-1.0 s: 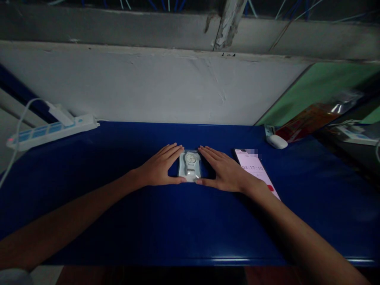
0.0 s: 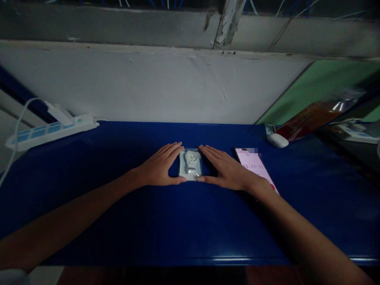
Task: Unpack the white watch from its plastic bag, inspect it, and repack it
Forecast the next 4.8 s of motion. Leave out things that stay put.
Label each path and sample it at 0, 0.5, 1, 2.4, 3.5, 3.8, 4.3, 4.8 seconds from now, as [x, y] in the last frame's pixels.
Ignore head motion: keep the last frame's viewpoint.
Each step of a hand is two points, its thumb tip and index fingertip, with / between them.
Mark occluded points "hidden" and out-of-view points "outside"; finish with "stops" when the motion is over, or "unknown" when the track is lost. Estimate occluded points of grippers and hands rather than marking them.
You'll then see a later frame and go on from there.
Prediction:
clear plastic bag with white card: [191, 165] [191, 163] [190, 162] [191, 162] [191, 162] [192, 160] [196, 151] [192, 160]
left hand: [184, 181]/[185, 149] [181, 170]/[188, 145] [184, 176]/[188, 151] [185, 175]/[184, 150] [184, 177]/[184, 151] [184, 170]/[185, 152] [184, 169]/[183, 142] [181, 171]/[185, 146]
right hand: [200, 182]/[199, 147] [203, 160]/[204, 152] [203, 170]/[200, 150] [206, 176]/[203, 149] [206, 176]/[202, 150] [207, 176]/[200, 149] [214, 151]/[208, 143] [208, 155]/[201, 147]

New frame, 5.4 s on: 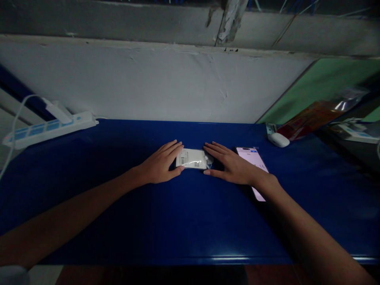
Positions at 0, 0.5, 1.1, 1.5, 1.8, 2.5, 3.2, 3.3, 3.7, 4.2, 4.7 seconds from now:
white wristwatch: hidden hidden hidden hidden hidden hidden [204, 158] [204, 158] [204, 159] [220, 145] [239, 141]
right hand: [205, 175]/[202, 146] [201, 164]/[201, 146] [204, 160]/[196, 148] [210, 159]/[196, 149] [210, 158]/[202, 157] [203, 162]/[198, 152] [208, 160]/[203, 155] [209, 161]/[204, 153] [205, 165]/[197, 155] [225, 142]/[220, 142] [249, 122]/[240, 130]

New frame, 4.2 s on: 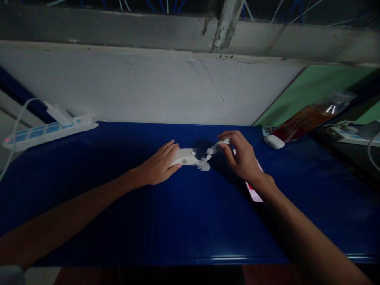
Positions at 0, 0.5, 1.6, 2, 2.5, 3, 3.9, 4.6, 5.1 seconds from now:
white wristwatch: [217, 147] [235, 143] [187, 148] [188, 146] [188, 146] [188, 147] [188, 146] [187, 146] [192, 143]
clear plastic bag with white card: [185, 157] [186, 160] [174, 157] stops
left hand: [180, 165]/[182, 150] [182, 170]/[181, 145] [194, 162]/[201, 173] [195, 161]/[203, 175] [193, 163]/[202, 174] [195, 163]/[204, 176] [194, 161]/[201, 173] [192, 162]/[201, 173] [195, 158]/[198, 159]
right hand: [221, 144]/[217, 144] [244, 125]/[235, 133] [183, 130]/[171, 137] [186, 128]/[171, 133] [191, 123]/[169, 134] [191, 124]/[170, 135] [190, 123]/[170, 131] [191, 125]/[170, 136] [191, 118]/[184, 128]

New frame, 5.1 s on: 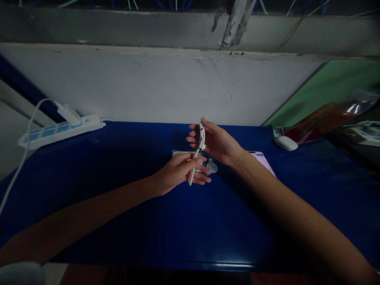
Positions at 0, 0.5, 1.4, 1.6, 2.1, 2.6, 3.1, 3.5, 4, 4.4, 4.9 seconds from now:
white wristwatch: [201, 143] [197, 148] [197, 148] [197, 148] [197, 147] [196, 146] [215, 128] [195, 149] stops
left hand: [203, 159]/[206, 160] [205, 166]/[213, 174] [205, 172]/[214, 173] [204, 172]/[213, 173] [203, 169]/[211, 172] [202, 167]/[208, 170] [186, 145]/[207, 160] [202, 163]/[208, 159] [199, 160]/[208, 166] [203, 163]/[208, 167] [203, 163]/[208, 170]
right hand: [199, 117]/[192, 128] [188, 133]/[176, 134] [198, 124]/[176, 134] [199, 124]/[177, 135] [202, 122]/[178, 133] [199, 129]/[178, 131] [218, 101]/[212, 109] [187, 134]/[183, 143] [188, 131]/[186, 143] [196, 119]/[183, 141] [198, 118]/[179, 136]

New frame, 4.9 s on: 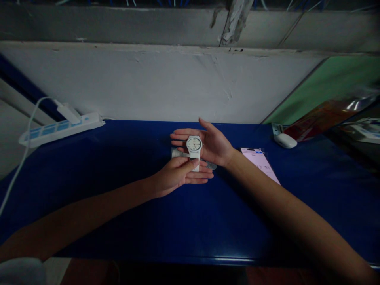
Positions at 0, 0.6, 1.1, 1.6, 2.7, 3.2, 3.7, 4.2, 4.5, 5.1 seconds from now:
white wristwatch: [194, 147] [197, 150] [195, 149] [193, 142] [210, 156] [206, 159] hidden hidden hidden hidden
clear plastic bag with white card: [182, 154] [182, 154] [182, 154] [182, 154] [190, 159] stops
left hand: [202, 160]/[207, 167] [205, 163]/[204, 170] [201, 160]/[204, 169] [194, 149]/[195, 155] [190, 167]/[193, 151] stops
right hand: [197, 116]/[178, 133] [199, 114]/[176, 130] [200, 113]/[176, 129] [190, 132]/[184, 138] [219, 162]/[214, 155] [211, 165]/[203, 158] [207, 176]/[200, 159] [206, 180]/[200, 158] [201, 189]/[196, 159] [211, 164]/[206, 153]

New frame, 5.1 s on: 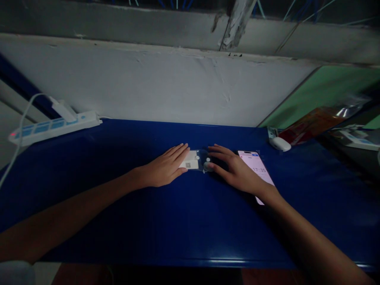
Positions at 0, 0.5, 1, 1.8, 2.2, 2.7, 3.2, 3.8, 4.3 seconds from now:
white wristwatch: hidden hidden hidden hidden hidden hidden [211, 153] [200, 163] [196, 159]
clear plastic bag with white card: [190, 160] [189, 161] [189, 161] [190, 161] [190, 161] [195, 163] [206, 156] [198, 169] [195, 164]
left hand: [186, 169]/[192, 151] [186, 171]/[191, 152] [186, 170]/[192, 152] [187, 169]/[191, 154] [190, 170]/[191, 151] [189, 168]/[198, 155] [185, 160]/[194, 147] [191, 180]/[195, 150] [186, 180]/[189, 148]
right hand: [209, 166]/[204, 154] [201, 182]/[195, 156] [196, 189]/[196, 155] [190, 203]/[196, 157] [194, 186]/[196, 156] [211, 162]/[200, 154] [225, 148]/[222, 149] [209, 159]/[203, 149] [196, 178]/[196, 146]

